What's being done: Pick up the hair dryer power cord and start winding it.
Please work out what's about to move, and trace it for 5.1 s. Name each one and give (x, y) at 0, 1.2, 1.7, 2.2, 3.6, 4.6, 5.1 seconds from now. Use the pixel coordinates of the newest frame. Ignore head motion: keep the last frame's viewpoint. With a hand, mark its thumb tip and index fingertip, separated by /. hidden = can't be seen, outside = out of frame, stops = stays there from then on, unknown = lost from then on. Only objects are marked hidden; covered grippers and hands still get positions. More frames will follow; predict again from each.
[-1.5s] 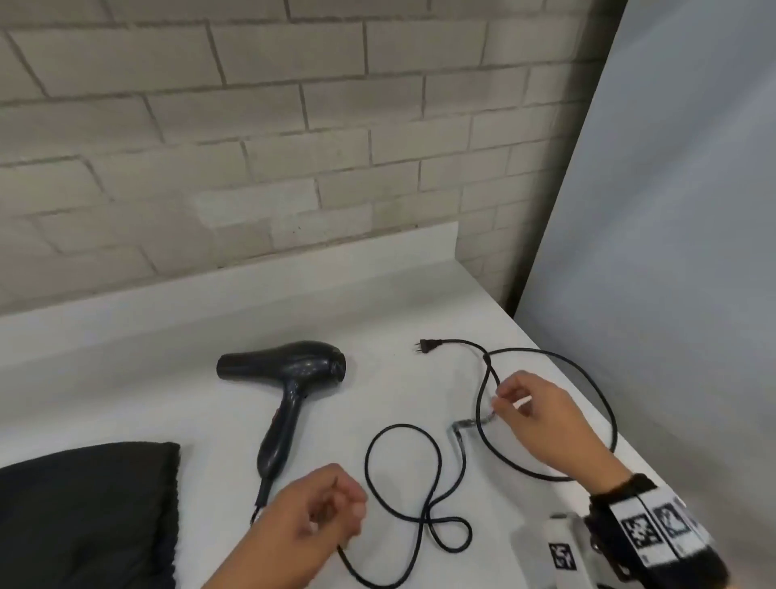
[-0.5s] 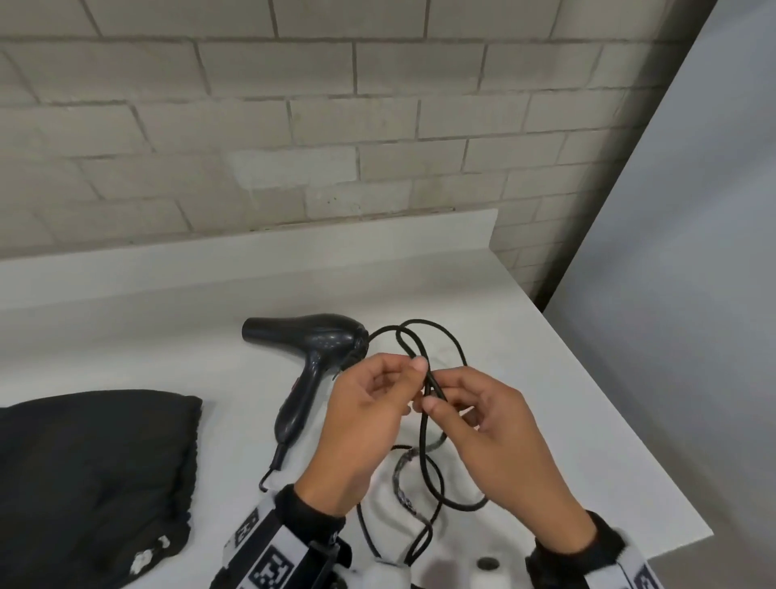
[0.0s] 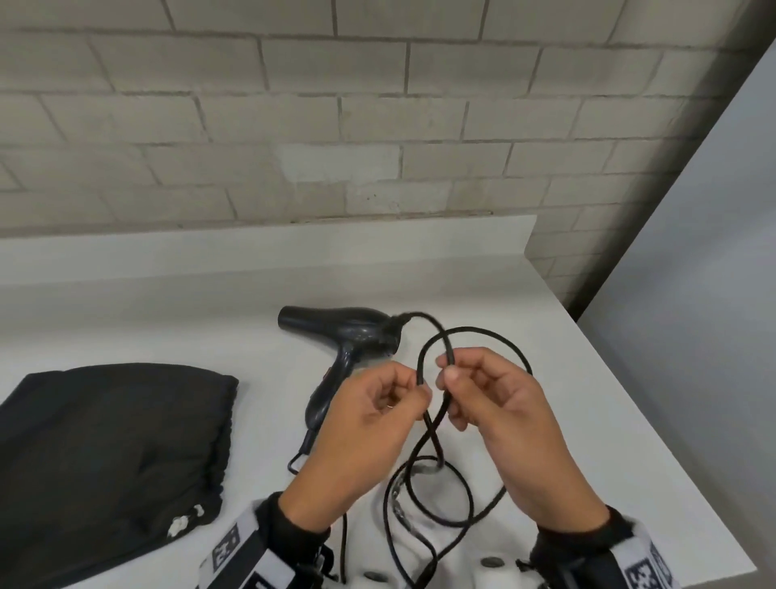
black hair dryer: (352, 334) (352, 334) (352, 334) (352, 334) (345, 362) (319, 431) (327, 440)
black power cord: (434, 425) (419, 424) (426, 466) (406, 428) (417, 386) (400, 341) (352, 399)
left hand: (428, 387)/(431, 405) (441, 425)/(445, 396) (338, 367)/(352, 336) (403, 375)/(379, 299) (312, 325)/(285, 366) (235, 266)/(276, 244) (283, 275)/(322, 258)
right hand: (447, 374)/(436, 364) (467, 366)/(432, 358) (504, 381)/(502, 362) (434, 431)/(421, 438) (468, 394)/(495, 338) (446, 401)/(432, 402) (406, 468)/(377, 475)

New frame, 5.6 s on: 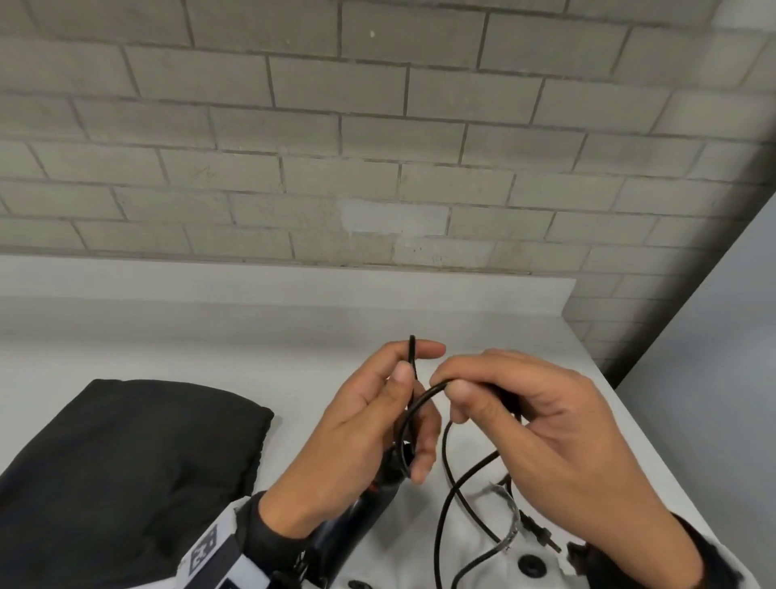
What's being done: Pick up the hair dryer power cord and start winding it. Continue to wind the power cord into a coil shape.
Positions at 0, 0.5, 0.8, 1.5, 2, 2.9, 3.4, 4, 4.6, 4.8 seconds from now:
black hair dryer: (367, 508) (363, 515) (369, 513) (366, 512) (376, 490) (352, 483) (363, 511) (350, 539) (350, 534) (348, 530)
black power cord: (424, 413) (426, 388) (428, 391) (424, 403) (401, 389) (375, 396) (406, 413) (410, 430) (406, 421) (405, 424)
left hand: (415, 362)/(441, 350) (403, 370)/(425, 412) (404, 373)/(418, 403) (394, 390)/(420, 409) (355, 366)/(385, 376) (333, 350)/(360, 358) (393, 398)/(412, 411) (391, 418)/(417, 443) (383, 427)/(397, 459) (372, 414)/(389, 449)
right hand: (446, 389)/(429, 395) (455, 343)/(442, 355) (453, 343)/(443, 365) (449, 354)/(434, 362) (432, 398)/(408, 405) (474, 508)/(449, 499) (452, 427)/(430, 420) (423, 417)/(399, 375) (432, 395)/(410, 411) (424, 411)/(411, 419)

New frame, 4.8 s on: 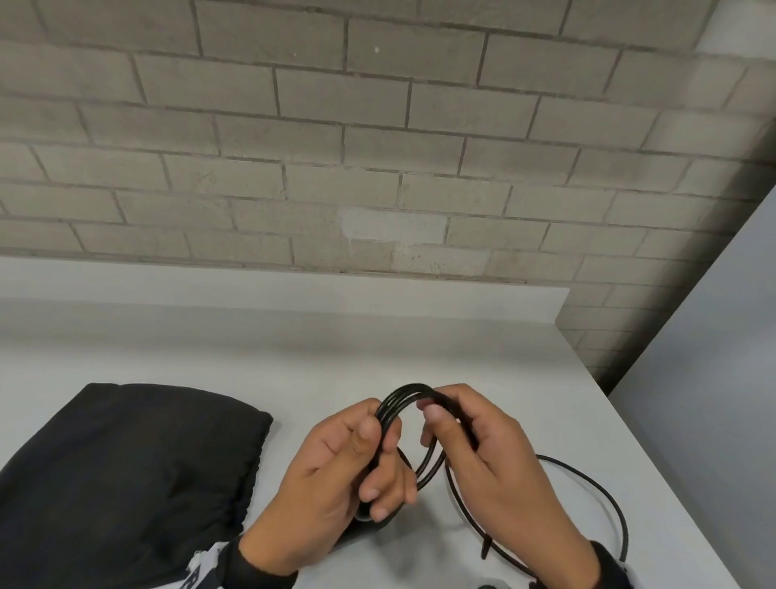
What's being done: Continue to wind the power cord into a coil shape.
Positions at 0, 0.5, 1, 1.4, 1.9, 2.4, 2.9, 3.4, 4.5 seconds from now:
black hair dryer: (361, 525) (366, 496) (362, 492) (364, 493) (361, 503) (365, 507) (351, 493) (346, 492) (359, 541)
black power cord: (412, 425) (382, 397) (376, 392) (382, 394) (390, 400) (397, 401) (352, 381) (352, 375) (413, 424)
left hand: (382, 415)/(396, 449) (335, 383)/(353, 408) (325, 373)/(340, 397) (337, 372)/(350, 399) (346, 378)/(362, 408) (366, 396)/(389, 416) (312, 376)/(331, 384) (319, 370)/(339, 382) (393, 409)/(407, 446)
right hand: (430, 412)/(417, 420) (470, 528)/(472, 503) (523, 471)/(546, 504) (431, 530)/(440, 474) (423, 442)/(405, 456) (414, 427)/(395, 463) (380, 527)/(376, 531) (464, 503)/(445, 493) (434, 413)/(427, 410)

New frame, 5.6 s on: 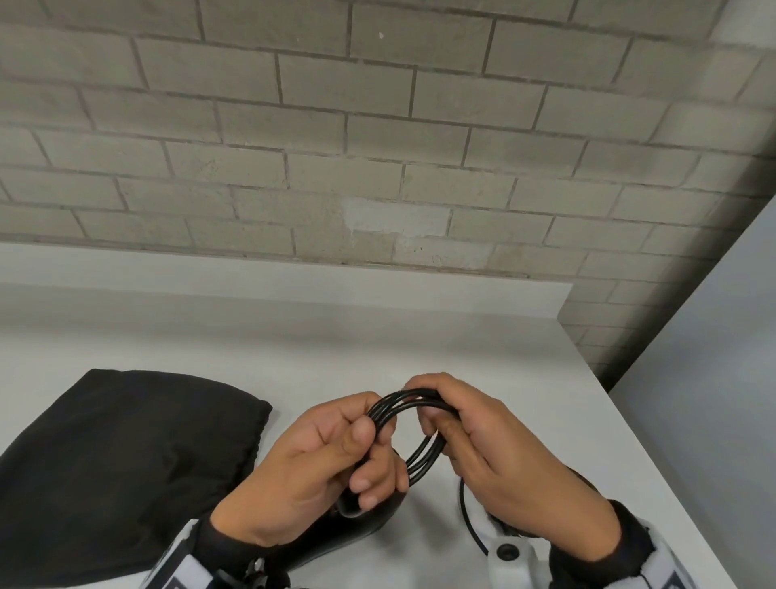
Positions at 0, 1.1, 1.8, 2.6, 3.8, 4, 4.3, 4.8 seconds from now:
black hair dryer: (346, 522) (341, 527) (345, 515) (361, 509) (348, 518) (349, 512) (353, 503) (365, 496)
black power cord: (410, 431) (415, 442) (409, 425) (416, 435) (421, 449) (416, 439) (410, 430) (414, 424)
left hand: (379, 420)/(389, 443) (395, 427)/(405, 438) (376, 411)/(394, 431) (388, 410)/(404, 440) (400, 436)/(408, 461) (388, 424)/(393, 453) (385, 415)/(388, 450) (389, 401)/(410, 405)
right hand: (430, 410)/(398, 405) (439, 410)/(412, 387) (432, 407)/(414, 398) (420, 409)/(413, 355) (424, 401)/(402, 401) (412, 431)/(401, 430) (427, 430)/(417, 436) (417, 431)/(411, 411)

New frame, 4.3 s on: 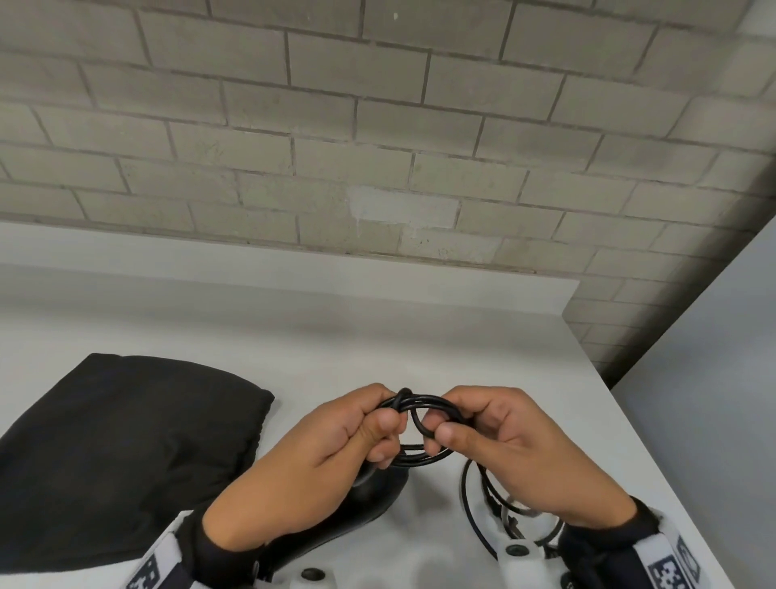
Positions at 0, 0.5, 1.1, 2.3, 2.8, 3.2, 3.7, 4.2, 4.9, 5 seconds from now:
black hair dryer: (361, 500) (373, 494) (371, 487) (353, 493) (357, 489) (345, 476) (350, 476) (351, 478) (350, 464) (350, 464)
black power cord: (420, 427) (424, 421) (414, 394) (397, 391) (407, 395) (380, 381) (377, 378) (383, 382) (361, 375) (359, 373)
left hand: (395, 412)/(397, 447) (400, 398)/(419, 402) (387, 378)/(403, 378) (367, 369)/(386, 374) (372, 366)/(388, 378) (341, 347)/(356, 361) (336, 343)/(352, 360) (350, 352)/(367, 365) (325, 335)/(344, 349) (325, 336)/(344, 349)
right hand: (436, 427)/(427, 433) (426, 428)/(420, 408) (403, 418)/(399, 404) (407, 435)/(396, 407) (494, 401)/(467, 395) (507, 461)/(465, 458) (517, 446)/(492, 464) (399, 421)/(403, 418) (536, 557)/(543, 568) (530, 569)/(527, 548)

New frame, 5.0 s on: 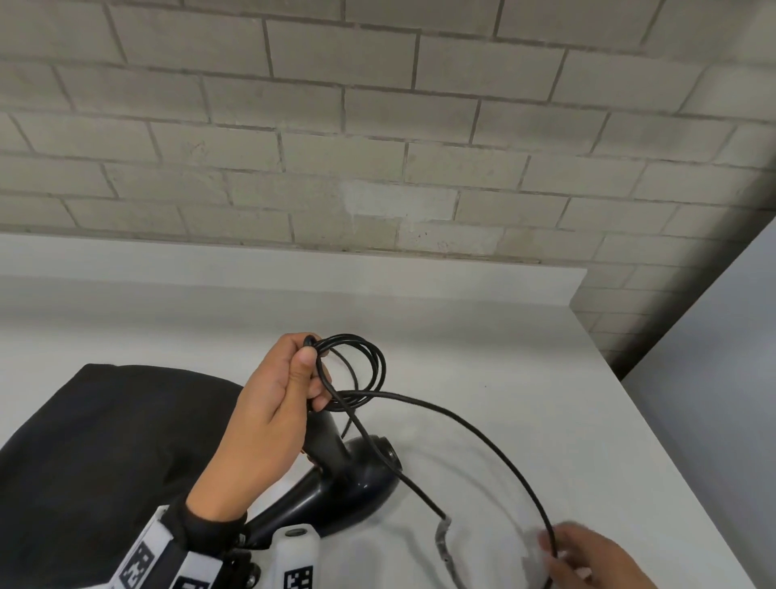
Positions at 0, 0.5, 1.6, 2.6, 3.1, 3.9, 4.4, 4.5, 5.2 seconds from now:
black hair dryer: (341, 483) (338, 492) (342, 494) (334, 492) (316, 515) (331, 503) (324, 507) (325, 508) (329, 520)
black power cord: (353, 380) (359, 385) (365, 387) (357, 383) (364, 391) (364, 392) (359, 391) (355, 390) (372, 395)
left hand: (310, 348)/(333, 359) (321, 362)/(342, 371) (328, 359)/(348, 373) (314, 354)/(336, 364) (329, 365)/(347, 377) (325, 370)/(343, 378) (325, 374)/(342, 375) (324, 373)/(340, 354) (326, 392)/(351, 391)
right hand: (539, 578)/(535, 558) (382, 422)/(374, 404) (398, 416)/(412, 361) (548, 487)/(590, 519) (345, 497)/(336, 459) (522, 436)/(508, 444) (371, 493)/(371, 452) (366, 501)/(357, 471) (378, 335)/(363, 354)

